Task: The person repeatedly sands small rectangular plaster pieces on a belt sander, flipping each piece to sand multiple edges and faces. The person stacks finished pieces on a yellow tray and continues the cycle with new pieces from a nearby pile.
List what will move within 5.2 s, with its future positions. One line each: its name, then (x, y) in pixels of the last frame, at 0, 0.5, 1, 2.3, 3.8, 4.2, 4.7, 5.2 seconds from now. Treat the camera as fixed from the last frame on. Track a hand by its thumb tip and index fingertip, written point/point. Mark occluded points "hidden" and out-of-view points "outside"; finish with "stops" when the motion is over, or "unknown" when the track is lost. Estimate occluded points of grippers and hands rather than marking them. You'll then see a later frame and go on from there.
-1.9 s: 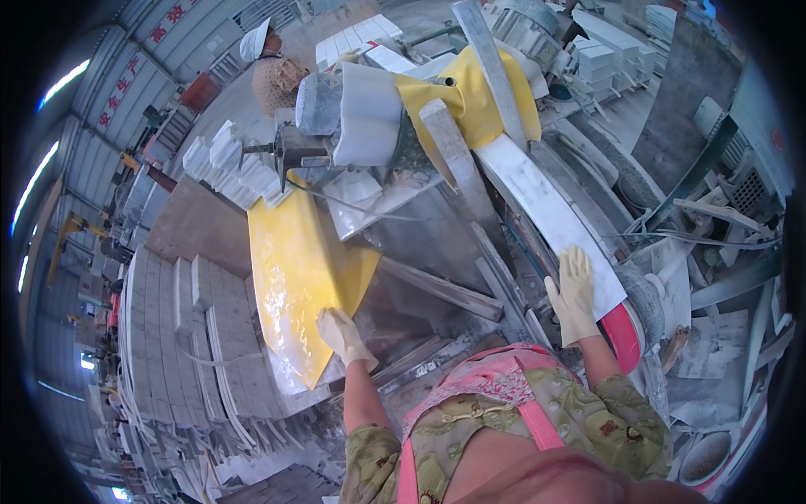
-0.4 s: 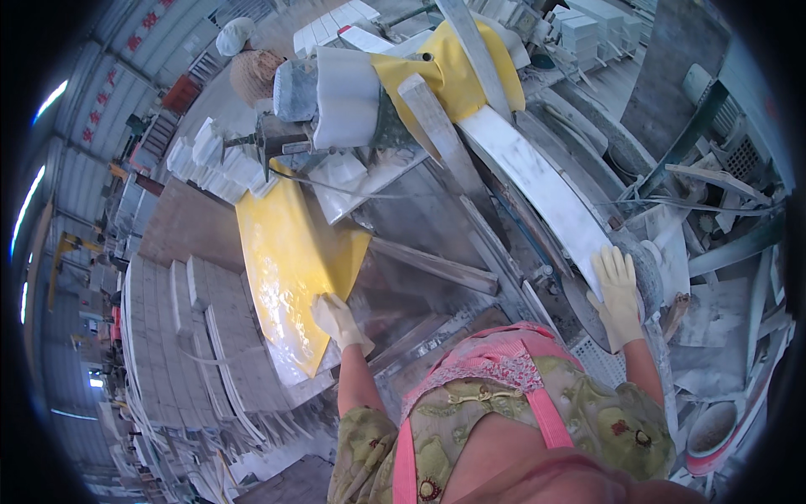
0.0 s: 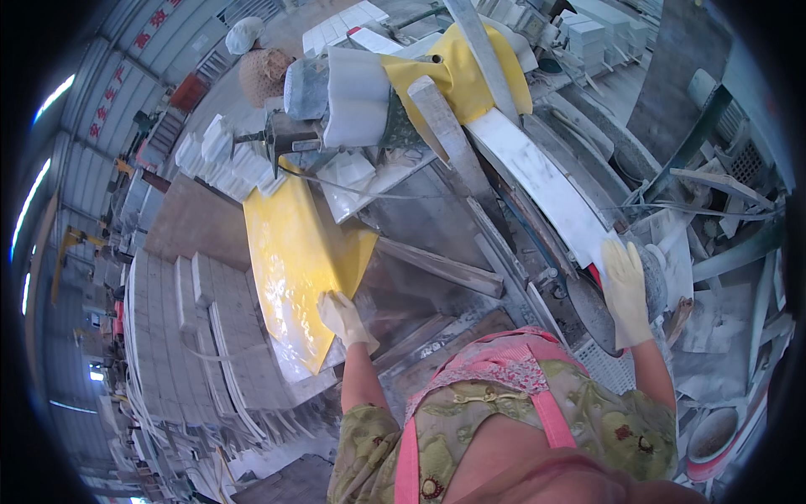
small white rectangular tile: (611, 257) (589, 236) (506, 235) (304, 343) (308, 321) hidden hidden hidden
small white rectangular tile: hidden hidden (558, 211) (573, 220) (324, 308) (307, 320) stops
left hand: (337, 293)/(332, 294) (338, 292)/(333, 293) (346, 292)/(335, 288) (299, 324)/(297, 331) (308, 312)/(312, 321) (317, 313)/(304, 322) (310, 318)/(297, 320) (310, 318)/(292, 320)
right hand: (602, 276)/(605, 246) (584, 259)/(576, 224) (503, 233)/(509, 226) (567, 234)/(566, 202) (320, 316)/(324, 293) (365, 295)/(361, 280) (500, 155)/(504, 137) (491, 164)/(496, 136)

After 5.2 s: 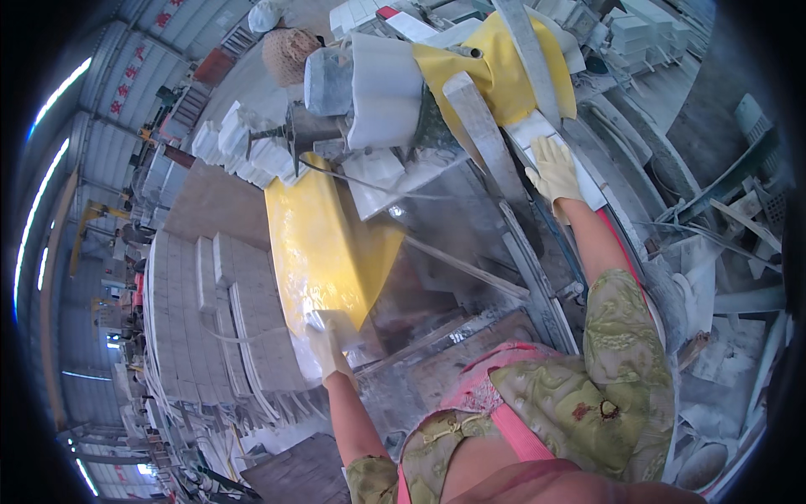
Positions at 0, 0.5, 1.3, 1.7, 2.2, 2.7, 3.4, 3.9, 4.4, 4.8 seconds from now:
small white rectangular tile: (570, 186) (574, 202) (575, 199) (569, 192) (432, 246) (319, 324) (331, 320) stops
small white rectangular tile: hidden (533, 140) (533, 140) (533, 140) (533, 140) (533, 140) (537, 139) (537, 142) (565, 178) (570, 192)
left hand: (331, 320)/(312, 318) (328, 312)/(311, 311) (327, 314)/(310, 313) (331, 317)/(314, 316) (334, 306)/(328, 312) (337, 305)/(325, 305) (330, 317)/(305, 322) (330, 317)/(306, 321) (330, 312)/(312, 317) (332, 309)/(310, 311)
right hand: (528, 169)/(535, 139) (578, 225)/(574, 192) (578, 205)/(570, 178) (567, 196)/(556, 169) (453, 213)/(462, 215) (339, 342)/(339, 309) (513, 139)/(533, 120) (522, 148)/(540, 134) (558, 195)/(579, 184) (597, 242)/(583, 207)

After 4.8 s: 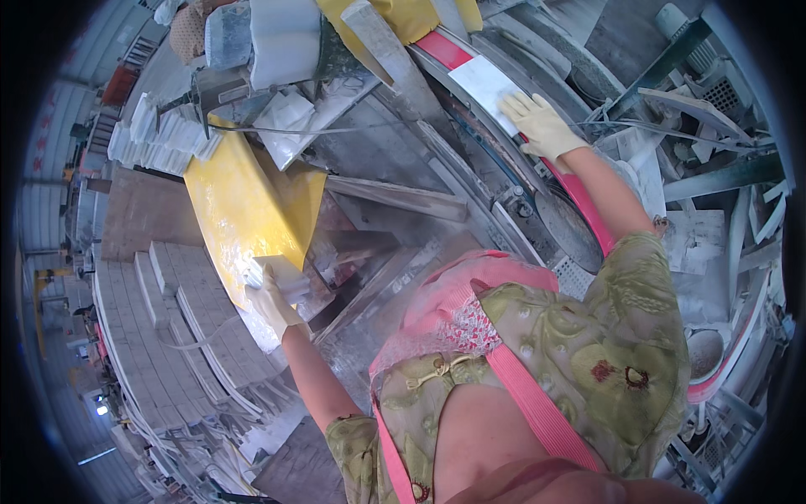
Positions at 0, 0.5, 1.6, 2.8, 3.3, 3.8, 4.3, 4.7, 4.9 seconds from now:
small white rectangular tile: (487, 89) (481, 83) (307, 189) (269, 272) (268, 276) (272, 293) (279, 294) (198, 251) (127, 164)
left hand: (268, 264)/(249, 277) (268, 267)/(252, 280) (273, 257)/(264, 274) (287, 263)/(275, 288) (289, 265)/(277, 287) (272, 293)/(278, 295) (267, 301)/(283, 288) (188, 257)/(200, 243) (113, 174)/(125, 159)
right hand: (526, 138)/(504, 105) (496, 90)/(488, 70) (306, 175)/(311, 179) (284, 237)/(279, 235) (260, 269)/(272, 269) (283, 248)/(277, 234) (284, 240)/(272, 222) (285, 247)/(272, 227) (284, 250)/(272, 229)

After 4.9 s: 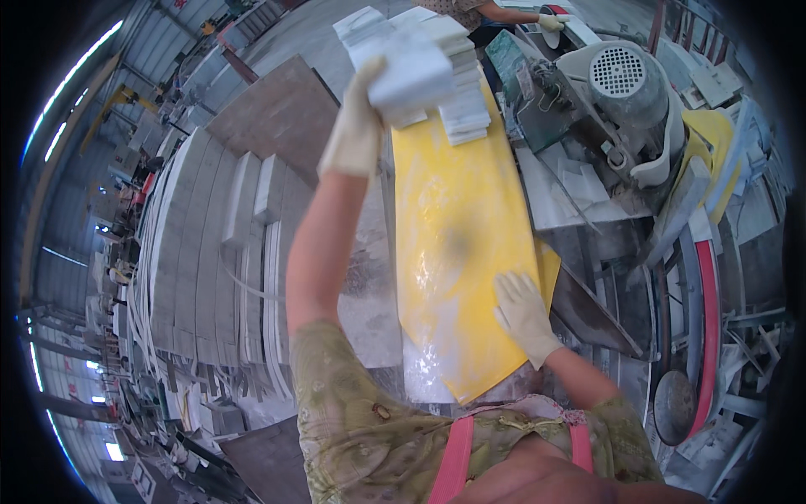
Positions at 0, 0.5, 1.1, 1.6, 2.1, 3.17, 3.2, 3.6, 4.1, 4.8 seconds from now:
small white rectangular tile: (405, 71) (431, 7) (434, 8) (432, 4) (429, 5) hidden hidden hidden hidden hidden
left hand: (380, 61)/(391, 58) outside outside/(409, 6) (418, 0)/(410, 6) (412, 5)/(409, 12) (383, 80)/(386, 81) (397, 101)/(398, 99) (531, 333)/(527, 285) (505, 343)/(495, 325) (502, 314)/(480, 305)
right hand: (498, 309)/(499, 280) (496, 313)/(497, 285) (496, 314)/(497, 286) (497, 312)/(497, 284) (498, 312)/(498, 285) (498, 310)/(499, 282) (499, 310)/(499, 281) (500, 302)/(498, 275) (533, 290)/(532, 267) (682, 299)/(692, 279)

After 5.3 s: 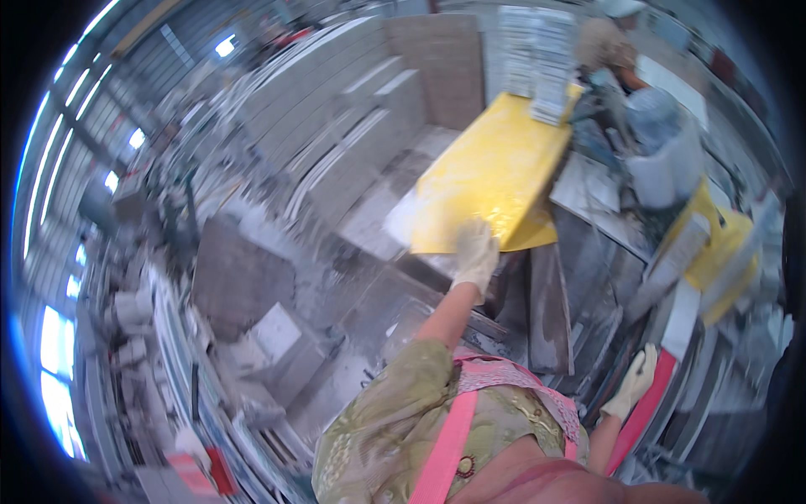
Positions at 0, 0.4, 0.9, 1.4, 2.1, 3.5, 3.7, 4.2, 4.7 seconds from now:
right hand: (643, 353)/(649, 346) (647, 354)/(648, 345) (636, 356)/(635, 351) stops

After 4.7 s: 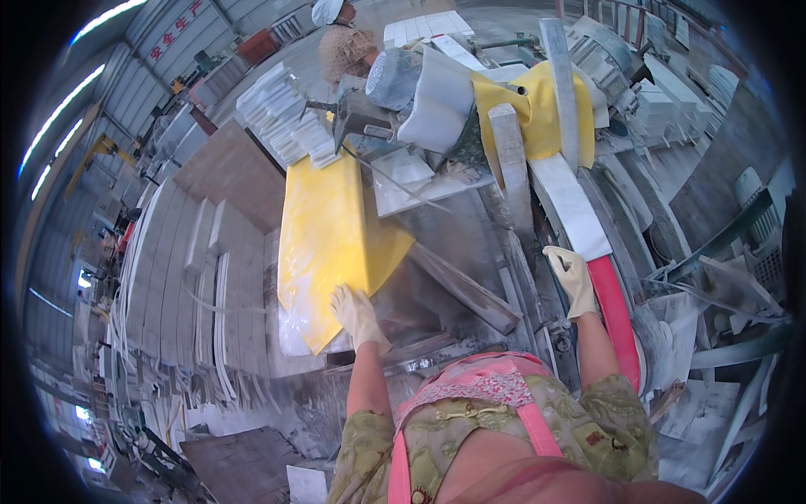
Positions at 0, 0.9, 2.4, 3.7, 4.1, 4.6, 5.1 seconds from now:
small white rectangular tile: (588, 237) (588, 237) (598, 258) (610, 267) (615, 275) (615, 257) (597, 235)
right hand: (551, 255)/(547, 252) (547, 257)/(546, 253) (574, 258)/(590, 242) (578, 279)/(586, 260) (589, 292)/(594, 259) (586, 265)/(587, 238) (580, 250)/(577, 223)

